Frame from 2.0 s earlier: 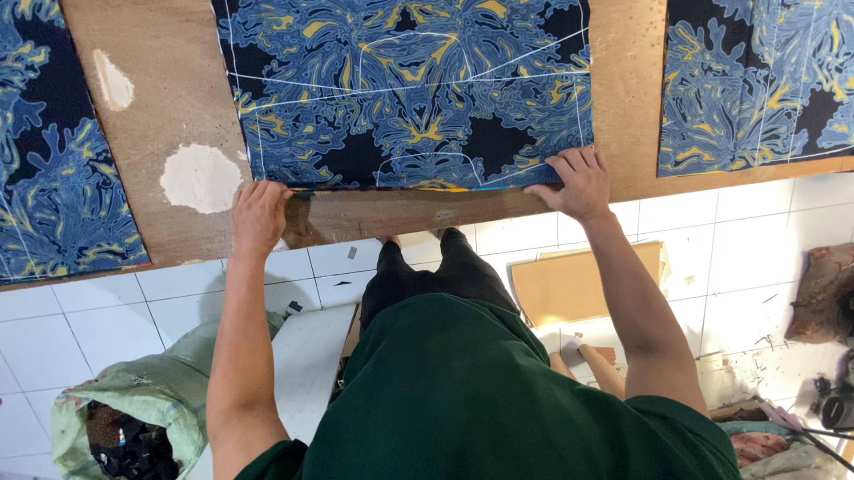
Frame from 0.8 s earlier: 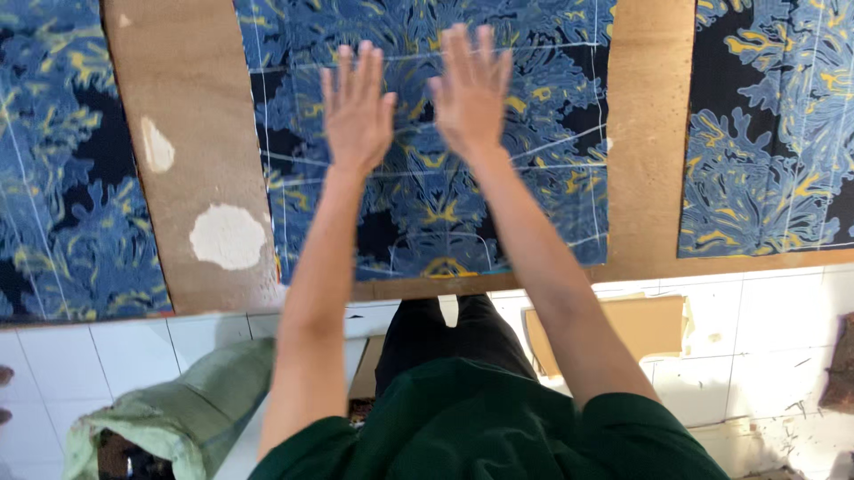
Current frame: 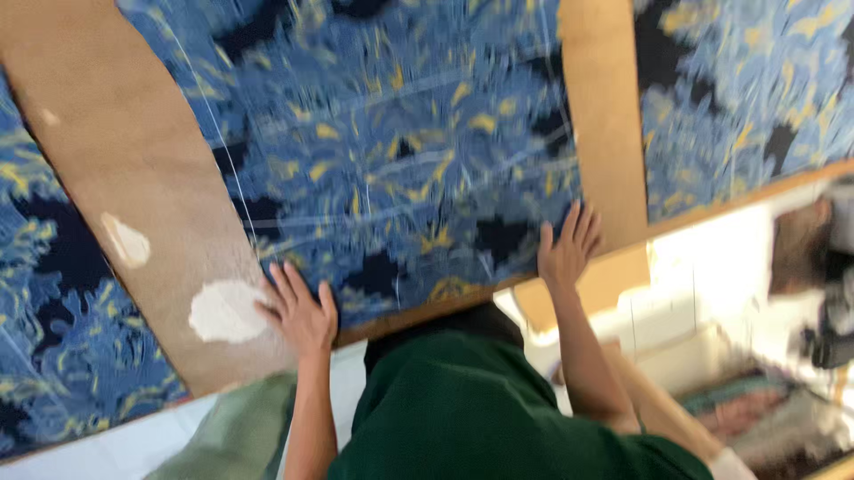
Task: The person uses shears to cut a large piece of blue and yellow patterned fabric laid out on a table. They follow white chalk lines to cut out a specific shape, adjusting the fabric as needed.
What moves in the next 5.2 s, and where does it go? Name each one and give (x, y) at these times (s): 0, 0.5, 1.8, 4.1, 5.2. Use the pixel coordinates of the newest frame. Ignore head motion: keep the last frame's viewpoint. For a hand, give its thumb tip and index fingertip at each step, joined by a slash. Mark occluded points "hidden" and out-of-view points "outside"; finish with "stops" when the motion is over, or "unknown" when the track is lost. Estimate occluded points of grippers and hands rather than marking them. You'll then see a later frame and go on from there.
left hand: (320, 280)/(283, 261) (179, 125)/(117, 104) (360, 228)/(335, 200) (440, 175)/(427, 140) (466, 287)/(452, 257)
right hand: (544, 222)/(578, 201) (563, 11)/outside (481, 183)/(499, 145) unknown

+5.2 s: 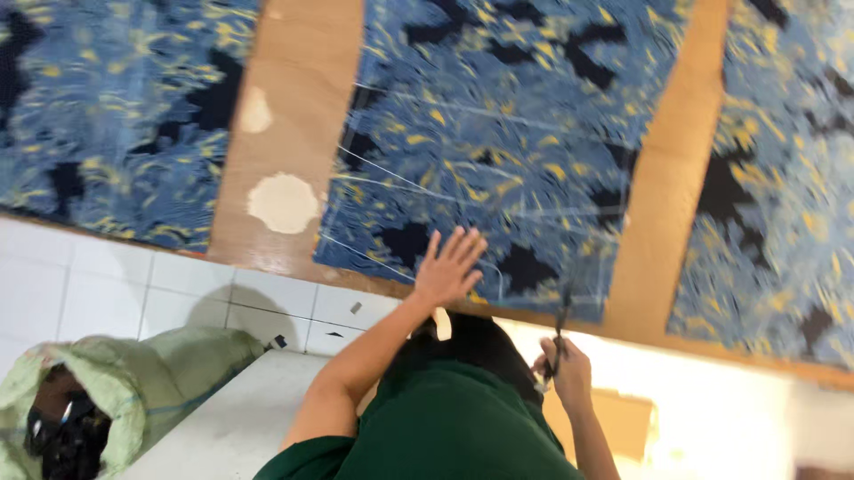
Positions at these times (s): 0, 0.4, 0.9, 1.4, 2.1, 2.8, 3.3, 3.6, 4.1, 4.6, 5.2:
black shears: (560, 327) (597, 326) (687, 304) (690, 302) (655, 296) (648, 297) (621, 301) (605, 302) (587, 303) (567, 305) (556, 308)
left hand: (478, 275)/(481, 241) (488, 274)/(487, 238) (592, 309)/(591, 284) (625, 335)/(619, 329) (586, 318)/(594, 322) (590, 313)/(600, 325) (589, 315)/(599, 331) (590, 316)/(600, 328) (589, 317)/(600, 328) (590, 317)/(599, 328) (591, 318)/(598, 321)
right hand: (545, 341)/(544, 352) (579, 349)/(581, 355) (691, 339)/(704, 339) (708, 327)/(717, 324) (681, 313)/(697, 303) (678, 315)/(692, 310) (644, 316)/(660, 310) (622, 319)/(638, 309) (595, 321)/(609, 314) (572, 321)/(591, 311) (564, 322)/(585, 312)

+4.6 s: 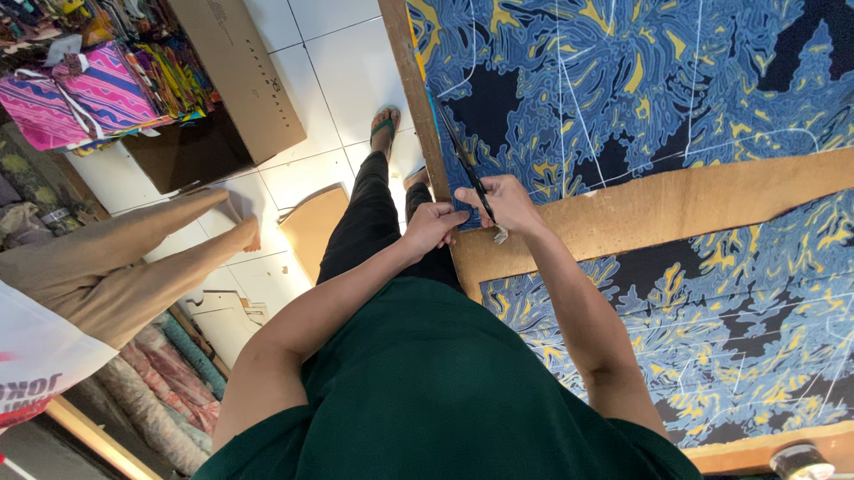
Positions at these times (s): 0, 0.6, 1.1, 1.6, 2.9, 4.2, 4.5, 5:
black shears: (472, 177) (465, 164) (485, 225) (469, 158) (426, 241) (391, 114) stops
narrow blue fabric scrap: (452, 180) (452, 176) (406, 188) outside hidden hidden hidden hidden
left hand: (467, 212)/(459, 227) (466, 214)/(465, 223) (403, 202)/(401, 191) outside (451, 87)/(479, 79) (436, 77)/(420, 85) (438, 77)/(423, 85) (440, 72)/(417, 79)
right hand: (457, 191)/(478, 206) (453, 180)/(475, 198) (471, 245)/(487, 258) (447, 185)/(452, 202) (404, 246)/(384, 241) (363, 109)/(343, 114) (361, 107)/(342, 119) (361, 113)/(344, 133)

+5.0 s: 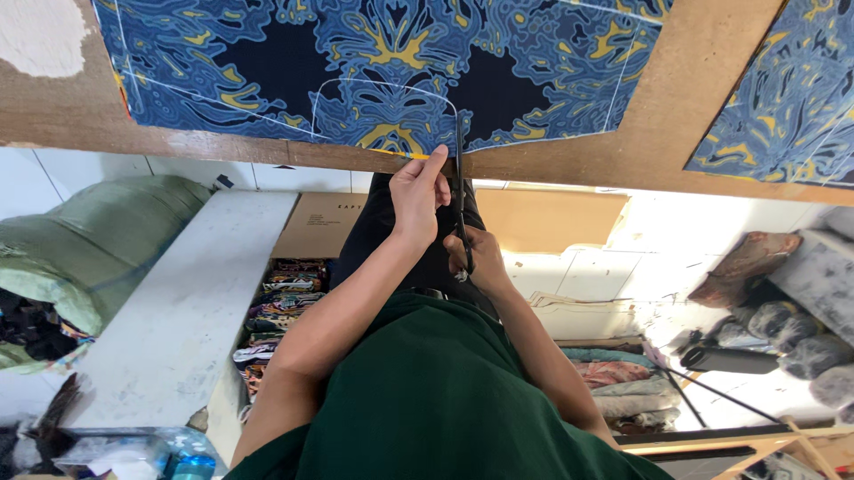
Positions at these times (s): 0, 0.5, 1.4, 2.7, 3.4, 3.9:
black shears: (460, 203) (476, 204) (520, 154) (459, 96) (496, 118) (519, 216)
left hand: (442, 149)/(439, 175) (440, 149)/(440, 173) (437, 150)/(438, 178) (430, 154)/(435, 179) (429, 156)/(437, 180) (269, 118)/(270, 112)
right hand: (446, 239)/(453, 252) (465, 232)/(472, 247) (532, 191)/(550, 195) (490, 134)/(506, 130) (525, 160)/(552, 156) (512, 257)/(527, 270)

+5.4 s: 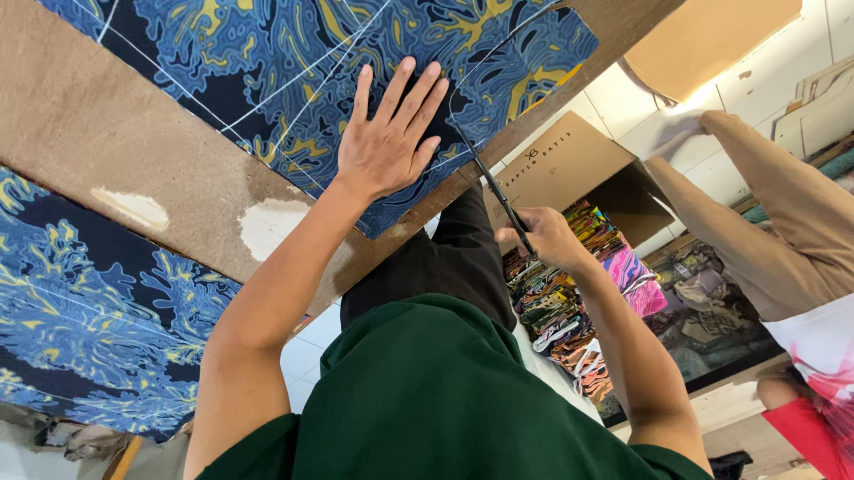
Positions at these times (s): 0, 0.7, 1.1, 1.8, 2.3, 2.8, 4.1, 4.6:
black shears: (496, 193) (480, 186) (465, 183) (430, 176) (421, 176) (526, 231) outside (607, 95)
rounded patterned fabric cutout: (523, 73) (523, 73) (523, 73) (523, 73) (523, 73) (523, 73) (311, 185) hidden
left hand: (439, 139)/(443, 81) (437, 137)/(436, 73) (437, 136)/(432, 71) (434, 135)/(432, 73) (433, 132)/(434, 71) (460, 154)/(463, 91) (310, 268)/(304, 252) (366, 231)/(352, 234)
right hand: (497, 235)/(516, 241) (473, 226)/(486, 234) (455, 217)/(462, 229) (399, 211)/(400, 226) (390, 206)/(389, 225) (506, 276)/(505, 279) (744, 61)/(748, 58) (656, 128)/(680, 106)

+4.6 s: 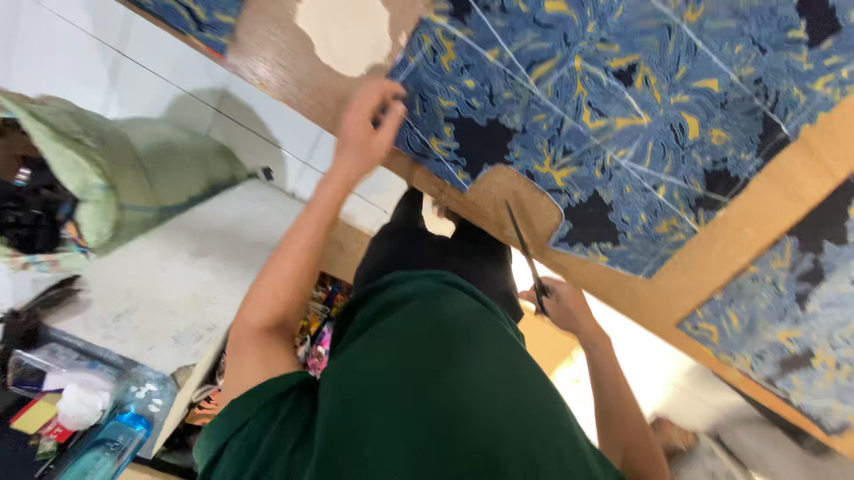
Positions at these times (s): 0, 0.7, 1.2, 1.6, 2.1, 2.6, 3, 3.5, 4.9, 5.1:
black shears: (527, 260) (500, 221) (500, 224) (495, 219) (476, 198) (464, 186) (449, 168) (432, 151) (438, 193) (455, 211)
narrow blue fabric strip: hidden hidden hidden hidden hidden (376, 131) (376, 131) (376, 131) outside outside
left hand: (392, 113)/(387, 100) (451, 178)/(457, 186) (452, 178)/(457, 186) (436, 169)/(422, 160) (410, 149)/(385, 113) (413, 158)/(379, 114) (413, 158)/(374, 114) (413, 152)/(372, 114) outside (344, 60)/(319, 7)
right hand: (521, 295)/(532, 302) (506, 250)/(515, 258) (494, 244)/(508, 254) (499, 248)/(512, 258) (478, 226)/(497, 237) (461, 207)/(482, 219) (447, 192)/(470, 204) (430, 180)/(452, 192) (432, 227)/(445, 240) (447, 244)/(456, 255)

